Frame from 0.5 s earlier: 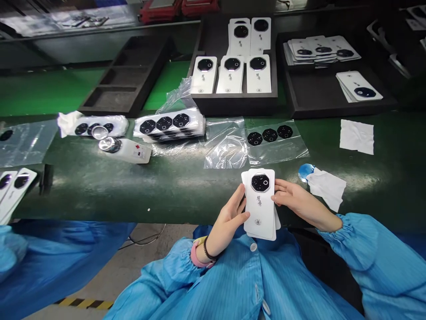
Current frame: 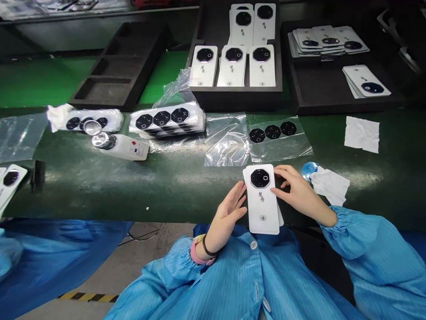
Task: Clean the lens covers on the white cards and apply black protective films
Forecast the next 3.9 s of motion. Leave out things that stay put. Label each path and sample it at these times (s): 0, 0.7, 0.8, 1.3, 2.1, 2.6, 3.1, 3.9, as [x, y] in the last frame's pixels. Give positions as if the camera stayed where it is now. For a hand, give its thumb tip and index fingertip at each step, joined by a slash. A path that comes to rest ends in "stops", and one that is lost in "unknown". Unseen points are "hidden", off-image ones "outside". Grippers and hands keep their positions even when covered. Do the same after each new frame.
white phone back card: [262, 199] [264, 196] [264, 192] [261, 210] [288, 213] [277, 219] [300, 211] [293, 208]
white phone back card: hidden hidden hidden hidden [255, 204] [256, 200] [286, 197] [281, 194]
white phone back card: hidden hidden hidden hidden [230, 193] [233, 197] [243, 202] [245, 201]
left hand: [246, 206]/[243, 181] [249, 202]/[242, 176] [245, 196]/[236, 171] [243, 214]/[261, 216] [233, 210]/[247, 214] [240, 212]/[249, 216] [235, 211]/[249, 221] [230, 202]/[251, 201]
right hand: [270, 187]/[264, 174] [263, 185]/[263, 163] [263, 185]/[264, 163] [269, 207]/[276, 183] [296, 207]/[334, 177] [287, 216]/[312, 189] [297, 207]/[328, 188] [293, 202]/[315, 185]

